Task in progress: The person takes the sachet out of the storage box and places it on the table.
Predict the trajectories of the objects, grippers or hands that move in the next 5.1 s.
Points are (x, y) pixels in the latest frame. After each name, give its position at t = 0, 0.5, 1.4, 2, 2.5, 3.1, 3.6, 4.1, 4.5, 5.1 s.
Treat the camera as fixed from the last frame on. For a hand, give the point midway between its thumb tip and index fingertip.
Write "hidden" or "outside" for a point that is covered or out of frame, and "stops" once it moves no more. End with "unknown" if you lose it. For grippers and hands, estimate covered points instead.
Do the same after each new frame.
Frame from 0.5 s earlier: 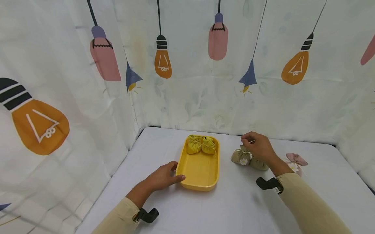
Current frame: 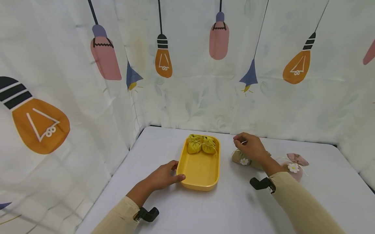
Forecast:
yellow drawstring sachet: (209, 146) (209, 146) (209, 146) (209, 146) (209, 146) (209, 150) (213, 145) (225, 147) (232, 149) (241, 153)
right hand: (230, 142) (221, 144) (210, 147) (207, 147) (207, 146) (208, 142) (213, 138) (224, 138) (231, 140) (242, 143)

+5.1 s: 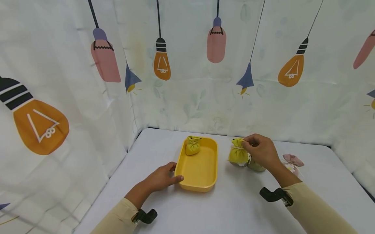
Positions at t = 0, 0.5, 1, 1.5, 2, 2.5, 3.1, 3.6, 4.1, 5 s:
yellow drawstring sachet: (238, 153) (246, 157) (254, 158) (258, 161) (259, 165) (258, 175) stops
right hand: (239, 144) (248, 148) (255, 151) (261, 156) (264, 159) (266, 160) (251, 151) (235, 146) (224, 145) (209, 145)

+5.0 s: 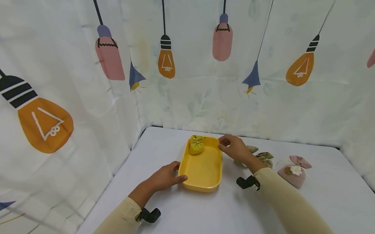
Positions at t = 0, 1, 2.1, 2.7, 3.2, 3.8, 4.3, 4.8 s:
yellow drawstring sachet: (196, 146) (196, 146) (197, 148) (203, 150) (208, 148) (216, 146) (225, 149) (232, 152)
right hand: (213, 145) (203, 143) (200, 146) (201, 142) (206, 139) (214, 137) (224, 139) (232, 143)

